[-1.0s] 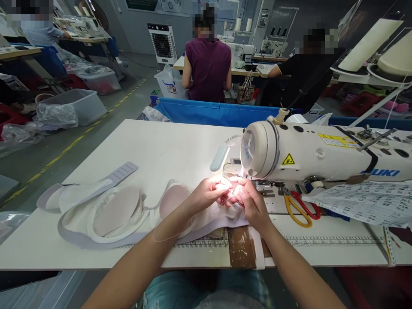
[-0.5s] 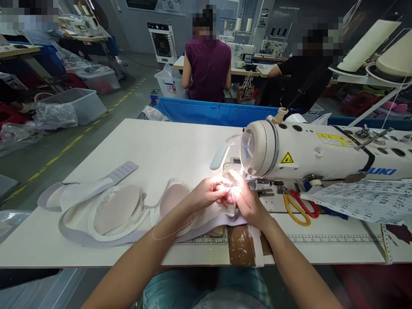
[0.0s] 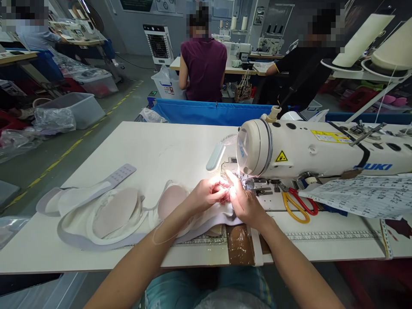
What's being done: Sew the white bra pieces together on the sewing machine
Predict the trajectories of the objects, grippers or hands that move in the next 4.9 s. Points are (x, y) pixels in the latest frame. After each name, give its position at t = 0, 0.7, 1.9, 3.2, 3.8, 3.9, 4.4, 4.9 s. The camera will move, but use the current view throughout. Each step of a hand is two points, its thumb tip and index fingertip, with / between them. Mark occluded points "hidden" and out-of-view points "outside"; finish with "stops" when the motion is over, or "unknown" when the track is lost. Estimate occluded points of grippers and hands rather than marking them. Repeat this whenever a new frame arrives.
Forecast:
hand needle with white thread: hidden (226, 188) hidden hidden (234, 190) (234, 190) (231, 189) (230, 190)
left hand: (227, 193)/(225, 195) (226, 189)/(217, 193) (225, 177)/(221, 183) (226, 182)/(224, 189) (232, 191)/(233, 190) (232, 192)/(233, 194) (231, 188)/(229, 196) (232, 186)/(229, 200)
right hand: (234, 195)/(227, 174) (228, 194)/(229, 189) unknown

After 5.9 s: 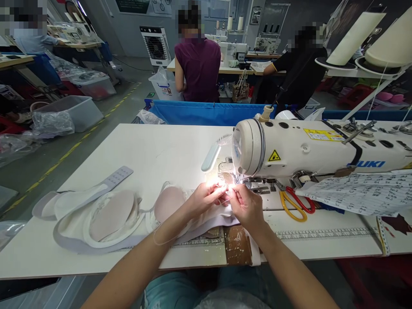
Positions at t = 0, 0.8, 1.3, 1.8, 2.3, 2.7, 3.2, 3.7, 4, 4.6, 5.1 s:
left hand: (229, 189)/(225, 199) (230, 189)/(225, 201) (229, 190)/(226, 201) (229, 190)/(226, 201) (230, 191)/(228, 200) (230, 191)/(228, 200) (228, 192)/(228, 201) (229, 193)/(227, 202) (228, 193)/(227, 202) (221, 191)/(222, 194) (219, 192)/(217, 198)

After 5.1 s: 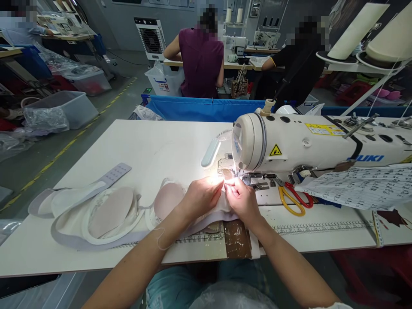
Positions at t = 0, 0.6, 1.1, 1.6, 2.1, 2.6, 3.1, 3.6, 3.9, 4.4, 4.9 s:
white bra with pale pink cups: (142, 213) (146, 213) (148, 208) (148, 208) (149, 207) (149, 206) (148, 208) (148, 209) (146, 210) stops
hand needle with white thread: (224, 181) (218, 182) (207, 172) (205, 171) (207, 171) (209, 174) (202, 179) (210, 181) (214, 186) (251, 217) (259, 229)
left hand: (219, 188)/(217, 194) (215, 182)/(212, 188) (200, 168)/(196, 174) (194, 159)/(191, 164) (202, 169)/(200, 169) (203, 178)/(201, 183) (198, 182)/(197, 188) (197, 195)/(194, 201) (202, 202)/(198, 207) (225, 240)/(223, 237) (217, 264)/(216, 257)
right hand: (229, 186)/(228, 190) (220, 186)/(217, 185) (210, 175)/(217, 182) (208, 174)/(206, 181) (211, 173)/(209, 180) (213, 175)/(210, 171) (205, 178)/(204, 183) (213, 183)/(211, 183) (228, 190)/(221, 190) (264, 219)/(260, 212) (274, 237)/(266, 225)

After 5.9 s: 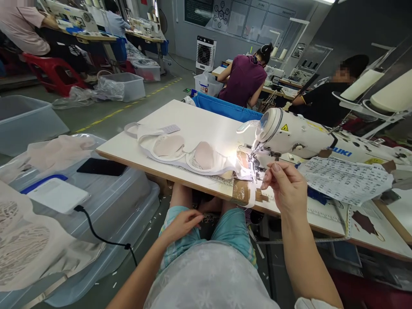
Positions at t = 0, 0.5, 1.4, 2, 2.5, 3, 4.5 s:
hand needle with white thread: (265, 167) (262, 176) (286, 163) (277, 168) hidden hidden (289, 167)
left hand: (205, 215)/(204, 220) (224, 200)/(224, 177) (233, 192)/(232, 200) (209, 205)/(208, 207) (248, 196)/(246, 202) (222, 189)/(221, 198) (235, 187)/(234, 186)
right hand: (273, 165)/(268, 166) (268, 178)/(263, 177) (292, 162)/(289, 163) (285, 165)/(281, 165) unknown

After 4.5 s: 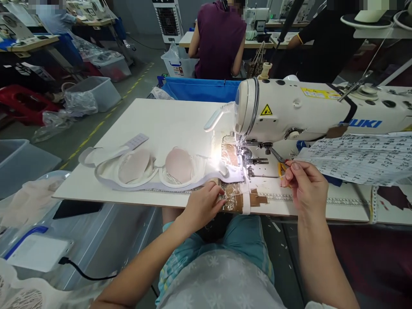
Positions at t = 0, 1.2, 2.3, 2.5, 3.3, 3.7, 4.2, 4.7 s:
hand needle with white thread: (286, 163) (289, 167) (232, 192) (236, 184) (246, 182) (246, 182) (240, 179) (233, 184)
left hand: (223, 199)/(222, 196) (218, 195)/(216, 200) (231, 198)/(234, 197) (226, 196)/(223, 203) unknown
right hand: (292, 164)/(289, 164) (296, 170)/(291, 169) (234, 193)/(234, 199) (241, 186)/(243, 193) (252, 182)/(252, 188) (249, 181)/(250, 189) (243, 179)/(243, 185) (235, 189)/(233, 194)

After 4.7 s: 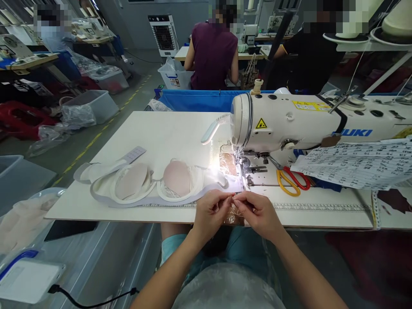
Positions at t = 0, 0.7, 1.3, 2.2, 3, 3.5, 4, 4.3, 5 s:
hand needle with white thread: (233, 197) (229, 202) (231, 203) (236, 198) (237, 197) (233, 195) (233, 203) (230, 212) (224, 193)
left hand: (231, 197)/(236, 197) (224, 204)/(224, 210) (227, 204)/(223, 206) (223, 203)/(227, 204) (227, 203)/(231, 207) (228, 203)/(228, 197) (231, 201)/(228, 211) (216, 209)/(221, 218) (198, 183)/(200, 190)
right hand: (236, 202)/(233, 207) (234, 204)/(233, 210) (235, 203)/(235, 209) (244, 200)/(242, 206) (244, 195)/(243, 202) (241, 197)/(239, 201) (240, 205)/(238, 210) (239, 208)/(241, 216) (229, 189)/(223, 180)

